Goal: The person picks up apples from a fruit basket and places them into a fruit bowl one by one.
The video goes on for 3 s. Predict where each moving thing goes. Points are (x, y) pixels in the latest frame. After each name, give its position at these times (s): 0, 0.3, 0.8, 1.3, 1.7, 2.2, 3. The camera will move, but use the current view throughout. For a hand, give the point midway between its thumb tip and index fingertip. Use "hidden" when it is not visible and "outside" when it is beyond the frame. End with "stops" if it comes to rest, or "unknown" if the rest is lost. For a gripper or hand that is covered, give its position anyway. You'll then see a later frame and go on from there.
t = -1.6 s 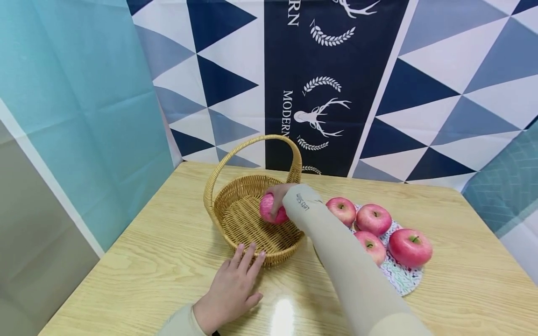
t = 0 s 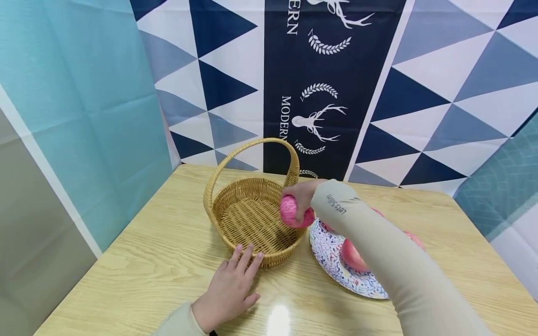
pink-red apple: (296, 211) (302, 209) (315, 214) (325, 218) (329, 227) (326, 236) (326, 241)
right hand: (299, 214) (306, 213) (319, 217) (328, 222) (332, 230) (329, 236) (330, 240)

